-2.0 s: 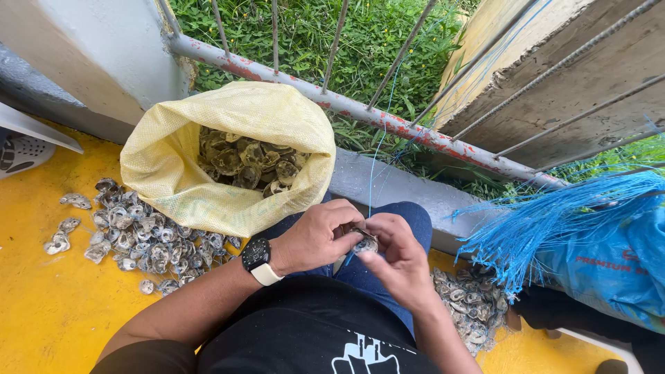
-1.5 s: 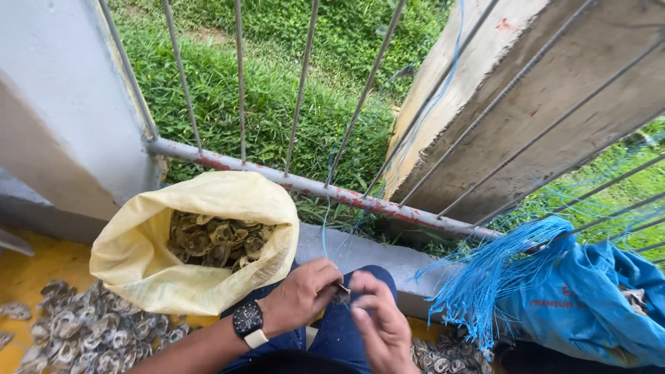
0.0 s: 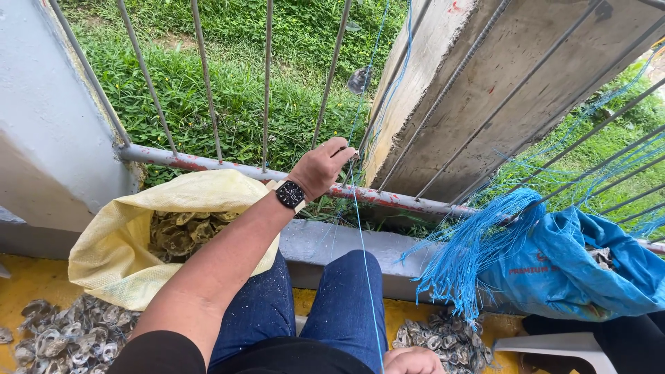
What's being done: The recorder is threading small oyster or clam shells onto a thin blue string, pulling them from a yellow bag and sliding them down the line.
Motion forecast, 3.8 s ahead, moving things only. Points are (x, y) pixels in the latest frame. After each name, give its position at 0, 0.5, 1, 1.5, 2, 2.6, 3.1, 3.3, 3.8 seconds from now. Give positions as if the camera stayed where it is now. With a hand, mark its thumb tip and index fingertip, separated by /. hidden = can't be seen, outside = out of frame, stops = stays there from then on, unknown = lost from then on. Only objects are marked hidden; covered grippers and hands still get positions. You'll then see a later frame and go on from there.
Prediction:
thin blue string: (364, 255) (365, 152) (361, 139) (356, 189) (350, 229) (348, 230) (362, 251) (365, 254) (370, 221)
oyster shell: (355, 155) (357, 167) (355, 165) (352, 163) (362, 166) (368, 167) (357, 160) (352, 147) (333, 124)
left hand: (341, 157)/(353, 149) (355, 160)/(354, 145) (353, 161)/(354, 158) (350, 163)/(347, 154) (359, 165)/(359, 159) (367, 165)/(365, 163) (353, 150)/(353, 153) (353, 150)/(351, 147) (244, 283)/(245, 270)
right hand: (423, 369)/outside (393, 186)/(395, 178) (374, 152)/(372, 149) (359, 227)/(360, 224) (340, 293)/(344, 295) (336, 292)/(341, 297) (367, 343)/(366, 344) (379, 347)/(376, 345) (402, 297)/(395, 280)

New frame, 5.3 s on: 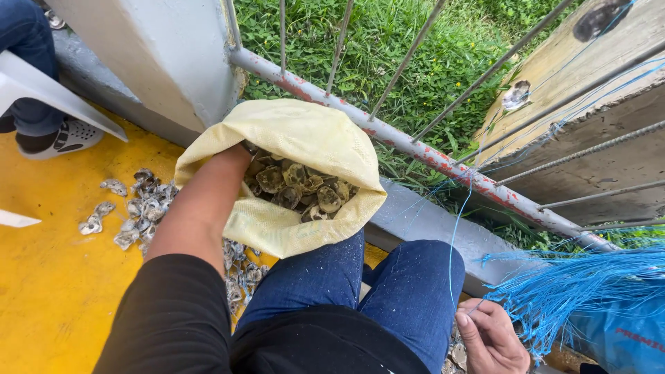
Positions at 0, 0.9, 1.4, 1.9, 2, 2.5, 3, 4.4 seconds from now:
thin blue string: (455, 229) (434, 239) (441, 243) (443, 243) (446, 247) (424, 242) (432, 234) (429, 203)
oyster shell: hidden (287, 192) (286, 183) (297, 213) (302, 221) (339, 263) hidden hidden
left hand: (284, 126)/(285, 113) (280, 194)/(287, 188) (278, 184)/(283, 176) (286, 219)/(286, 222) (287, 225)/(291, 222) (319, 267)/(328, 261) (298, 217)/(300, 207) (265, 112)/(263, 103)
right hand: (460, 314)/(461, 312) (420, 333)/(418, 323) (417, 331)/(417, 320) (415, 335)/(414, 324) (414, 333)/(412, 324) (377, 322)/(375, 317) (392, 313)/(392, 309) (395, 284)/(395, 280)

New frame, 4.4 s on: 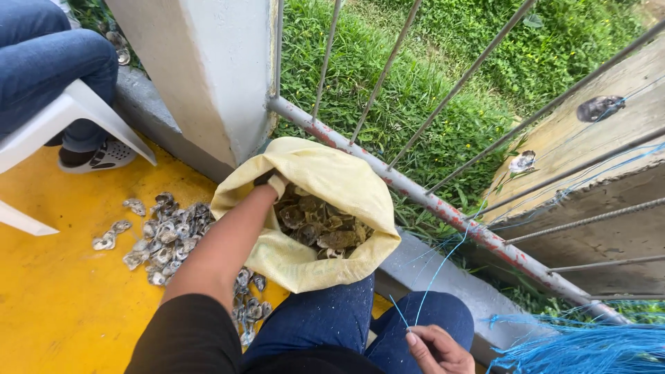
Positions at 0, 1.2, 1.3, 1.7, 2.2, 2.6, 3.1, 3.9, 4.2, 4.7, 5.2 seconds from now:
thin blue string: (447, 258) (451, 283) (453, 283) (455, 275) (456, 270) (455, 259) (451, 274) (468, 289) (464, 290) (473, 287) (449, 367)
oyster shell: hidden hidden hidden hidden hidden hidden (346, 283) (406, 306) (423, 354) (426, 362) (450, 315)
left hand: (297, 156)/(296, 148) (306, 242)/(308, 236) (308, 239)/(311, 232) (287, 163)/(292, 159) (313, 151)/(311, 134) (303, 174)/(307, 155) (345, 302)/(354, 265) (388, 310)/(395, 305) (408, 354)/(413, 347) outside/(444, 352) (450, 313)/(451, 307)
right hand: (410, 336)/(410, 331) (409, 362)/(407, 356) (408, 361)/(405, 355) (414, 358)/(412, 352) (413, 352)/(411, 347) (410, 339)/(409, 335) (403, 347)/(402, 342) (430, 360)/(427, 355) (434, 371)/(444, 337) (427, 371)/(432, 363) outside

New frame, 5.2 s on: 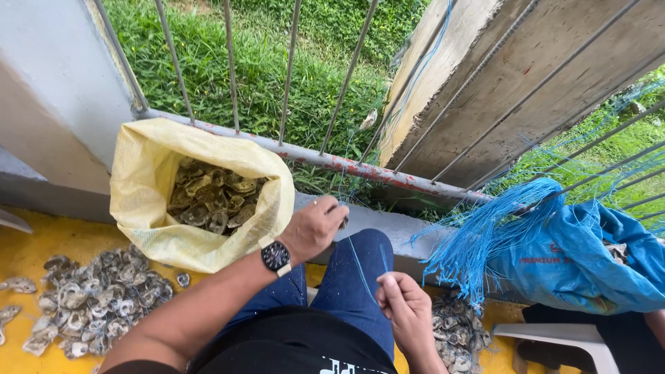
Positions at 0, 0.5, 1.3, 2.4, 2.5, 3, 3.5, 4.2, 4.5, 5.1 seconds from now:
thin blue string: (356, 260) (350, 255) (379, 186) (374, 185) (375, 186) (362, 214) (355, 248) (357, 250) (380, 221) (366, 216)
oyster shell: (343, 220) (349, 207) (355, 213) (373, 220) (374, 221) (357, 207) (369, 211) (350, 196) (322, 179) (322, 179)
left hand: (342, 219)/(341, 214) (344, 204)/(352, 195) (356, 202)/(357, 189) (363, 216)/(368, 204) (363, 218)/(370, 207) (355, 204)/(353, 191) (363, 214)/(368, 199) (356, 183)/(353, 181) (312, 223)/(313, 209) (191, 207)/(206, 191)
right hand: (389, 281)/(378, 283) (352, 315)/(349, 315) (392, 232)/(392, 224) (376, 201)/(374, 202) (372, 198)/(368, 203) (365, 252)/(370, 250) (342, 294)/(344, 293) (358, 309)/(355, 297) (399, 291)/(399, 271) (378, 286)/(381, 278)

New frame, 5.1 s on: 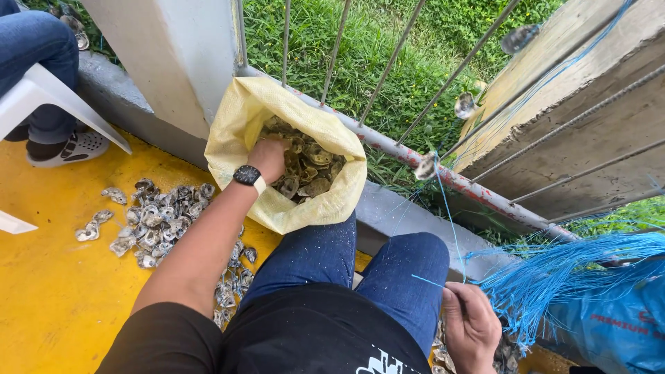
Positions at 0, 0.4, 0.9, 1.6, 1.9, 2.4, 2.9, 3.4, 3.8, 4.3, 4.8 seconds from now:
thin blue string: (450, 218) (460, 227) (434, 221) (457, 234) (432, 214) (444, 217) (433, 203) (419, 217) (417, 224) (417, 224) (418, 239)
oyster shell: hidden (300, 177) (363, 211) (458, 248) (479, 266) (465, 281) (474, 271) (441, 247) (443, 249) (443, 249) (438, 266)
left hand: (273, 158)/(289, 146) (295, 170)/(293, 164) (344, 206)/(355, 196) (384, 237)/(397, 232) (394, 255)/(407, 229) (398, 268)/(413, 228) (411, 257)/(420, 229) (399, 237)/(406, 233) (400, 239)/(405, 234) (402, 240)/(407, 233) (409, 256)/(409, 253)
right hand: (443, 293)/(447, 285) (448, 288)/(453, 284) (411, 272)/(410, 270) (407, 265)/(406, 265) (413, 260)/(408, 246) (395, 266)/(392, 259) (416, 265)/(417, 263) (401, 271)/(406, 267) (398, 274)/(396, 276) (402, 274)/(400, 277) (427, 238)/(423, 235)

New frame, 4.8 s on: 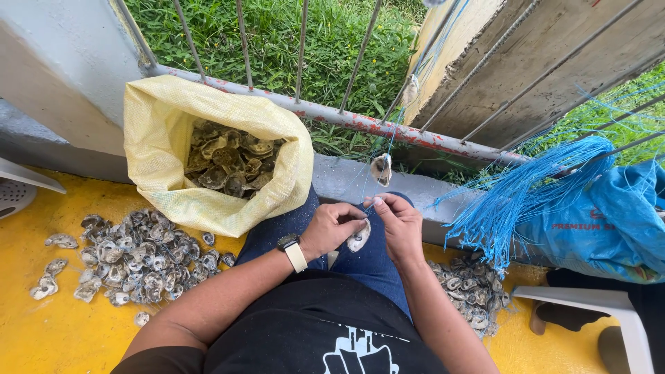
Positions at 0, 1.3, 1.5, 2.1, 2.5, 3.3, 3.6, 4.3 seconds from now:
thin blue string: (368, 206) (371, 201) (371, 200) (360, 186) (401, 164) (372, 186) (361, 181) (379, 183)
oyster shell: (359, 236) (356, 228) (360, 225) (341, 231) (334, 207) stops
oyster shell: hidden hidden hidden hidden hidden (249, 162) (302, 215) (319, 225)
left hand: (364, 224)/(364, 221) (362, 219)/(363, 213) (362, 215)/(362, 213) (367, 213)/(362, 212) (251, 158)/(252, 159) (239, 159)/(238, 152) (293, 204)/(293, 197) (313, 218)/(317, 211)
right hand: (376, 201)/(372, 200) (361, 256)/(359, 252) (362, 259)/(361, 257) (361, 259)/(360, 256) (410, 233)/(402, 224) (361, 235)/(362, 227) (347, 230)/(344, 220) (359, 237)/(357, 227)

